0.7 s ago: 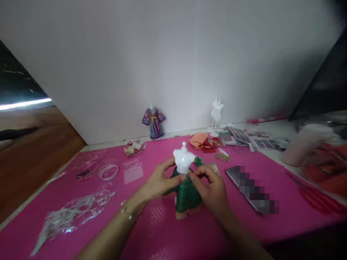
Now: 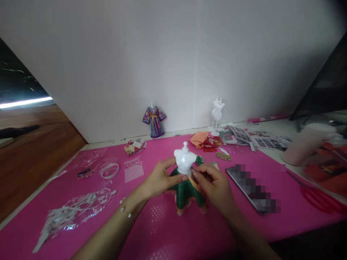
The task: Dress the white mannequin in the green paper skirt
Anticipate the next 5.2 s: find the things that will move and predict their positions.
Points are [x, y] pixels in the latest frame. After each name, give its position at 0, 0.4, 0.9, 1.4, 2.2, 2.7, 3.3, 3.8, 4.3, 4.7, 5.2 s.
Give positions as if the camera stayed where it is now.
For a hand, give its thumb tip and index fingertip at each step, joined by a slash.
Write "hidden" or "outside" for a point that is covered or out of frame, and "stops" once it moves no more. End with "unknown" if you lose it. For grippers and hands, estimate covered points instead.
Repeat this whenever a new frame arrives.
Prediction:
white mini mannequin: [185, 163] [184, 163] [182, 163] [183, 162] [182, 161] [182, 161] [181, 161] [172, 156] [155, 146] stops
green paper skirt: [187, 192] [182, 192] [182, 189] [181, 192] [181, 192] [180, 191] [179, 191] [174, 184] [161, 175] [165, 175] [168, 179]
left hand: [188, 177]/[188, 168] [185, 175]/[188, 168] [183, 175]/[186, 167] [184, 175]/[186, 170] [189, 174]/[186, 169] [187, 175]/[189, 167] [188, 174]/[188, 170] [179, 167]/[178, 165] [165, 155]/[163, 156] [165, 157]/[164, 156] [165, 158]/[164, 157]
right hand: [195, 172]/[193, 175] [190, 176]/[191, 172] [201, 165]/[195, 165] [193, 178]/[187, 176] [197, 183]/[186, 175] [190, 172]/[188, 170] [189, 172]/[187, 170] [193, 169]/[190, 163] [184, 190]/[183, 185] [184, 176]/[184, 177] [186, 183]/[185, 180]

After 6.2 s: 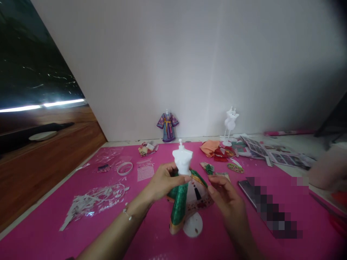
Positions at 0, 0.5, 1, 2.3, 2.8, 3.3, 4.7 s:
white mini mannequin: [183, 163] [176, 162] [193, 184] [198, 182] [195, 183] [196, 181] [192, 179]
green paper skirt: [186, 198] [183, 198] [189, 214] [192, 215] [191, 214] [188, 213] [184, 209]
left hand: [192, 180]/[188, 175] [186, 177]/[183, 174] [203, 202]/[199, 195] [196, 198]/[190, 174] [197, 196]/[189, 172] [191, 194]/[186, 171] [191, 196]/[187, 184]
right hand: [210, 187]/[210, 182] [211, 196]/[210, 193] [205, 201]/[200, 192] [201, 196]/[199, 191] [200, 196]/[198, 192] [199, 196]/[196, 192] [196, 191]/[194, 190]

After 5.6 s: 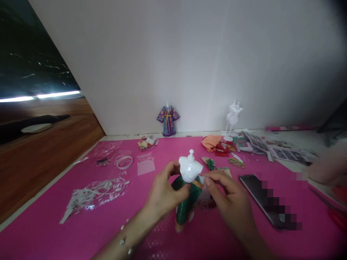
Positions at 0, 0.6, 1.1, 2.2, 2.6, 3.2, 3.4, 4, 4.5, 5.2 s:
green paper skirt: [189, 199] [194, 200] [191, 202] [187, 201] [182, 200] [184, 202] stops
left hand: [186, 185]/[188, 168] [187, 185]/[190, 168] [188, 185]/[191, 171] [188, 179]/[187, 167] [189, 180]/[188, 169] [195, 183]/[191, 169] [195, 184]/[191, 169] [197, 184]/[191, 169] [192, 184]/[186, 167] [195, 185]/[190, 170]
right hand: [207, 179]/[201, 180] [216, 178]/[212, 181] [200, 183]/[199, 188] [203, 188]/[197, 189] [198, 198]/[189, 190] [205, 191]/[198, 186] [204, 187]/[198, 183] [203, 191]/[196, 183] [196, 200]/[191, 181] [199, 186]/[197, 184]

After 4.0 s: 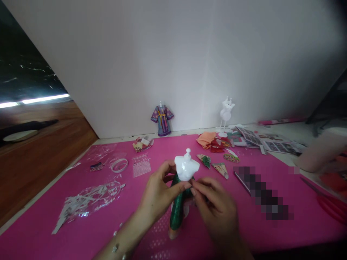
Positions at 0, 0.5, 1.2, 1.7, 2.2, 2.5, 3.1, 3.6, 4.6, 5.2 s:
white mini mannequin: [186, 170] [180, 169] [186, 170] [186, 169] [182, 170] [181, 169] [182, 170] [181, 172] [179, 171] [176, 172]
left hand: [190, 183]/[185, 168] [186, 183]/[179, 166] [188, 184]/[183, 170] [184, 183]/[180, 172] [183, 182]/[180, 169] [181, 181]/[177, 169] [182, 181]/[179, 165] [183, 184]/[179, 162] [181, 182]/[179, 163] [180, 182]/[176, 159]
right hand: [197, 190]/[189, 182] [190, 199]/[184, 180] [193, 185]/[190, 183] [193, 182]/[191, 180] [191, 183]/[187, 181] [194, 184]/[189, 182] [195, 184]/[190, 184] [192, 181]/[191, 186] [192, 189]/[186, 186] [194, 186]/[188, 178]

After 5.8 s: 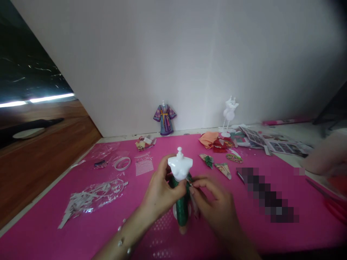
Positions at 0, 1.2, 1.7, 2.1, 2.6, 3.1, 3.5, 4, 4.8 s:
green paper skirt: [182, 203] [181, 204] [177, 202] stops
left hand: [183, 181]/[181, 159] [187, 183]/[182, 158] [181, 179]/[171, 149] [182, 177]/[173, 150] [183, 176]/[172, 149] [183, 178]/[170, 149] [180, 180]/[167, 147] [178, 180]/[170, 148] [180, 179]/[172, 148]
right hand: [195, 187]/[192, 190] [191, 180]/[194, 186] [195, 181]/[196, 188] [193, 186]/[185, 184] [192, 197]/[183, 181] [191, 185]/[185, 185] [193, 186]/[185, 183] [198, 184]/[184, 182] [187, 180]/[183, 179]

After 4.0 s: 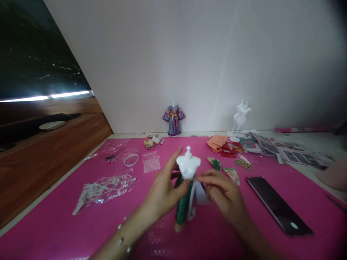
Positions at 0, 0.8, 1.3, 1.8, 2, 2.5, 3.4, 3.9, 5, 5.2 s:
white mini mannequin: [188, 169] [190, 168] [190, 168] [190, 169] [190, 168] [190, 168] [190, 167] [191, 166] [185, 162] [183, 159]
green paper skirt: [185, 200] [186, 200] [187, 199] [184, 204] [184, 203] [184, 202] [184, 199] [184, 199] [185, 190] [186, 188]
left hand: [189, 180]/[182, 148] [191, 179]/[183, 148] [192, 178]/[184, 147] [192, 179]/[183, 148] [192, 179]/[184, 148] [191, 179]/[184, 149] [193, 178]/[185, 147] [196, 181]/[186, 146] [189, 174]/[181, 142] [188, 169]/[179, 141]
right hand: [208, 185]/[195, 182] [197, 180]/[194, 179] [201, 179]/[197, 183] [201, 181]/[197, 183] [203, 181]/[197, 184] [205, 181]/[198, 185] [193, 184]/[197, 178] [196, 182]/[196, 179] [211, 182]/[208, 179] [210, 189]/[211, 201]

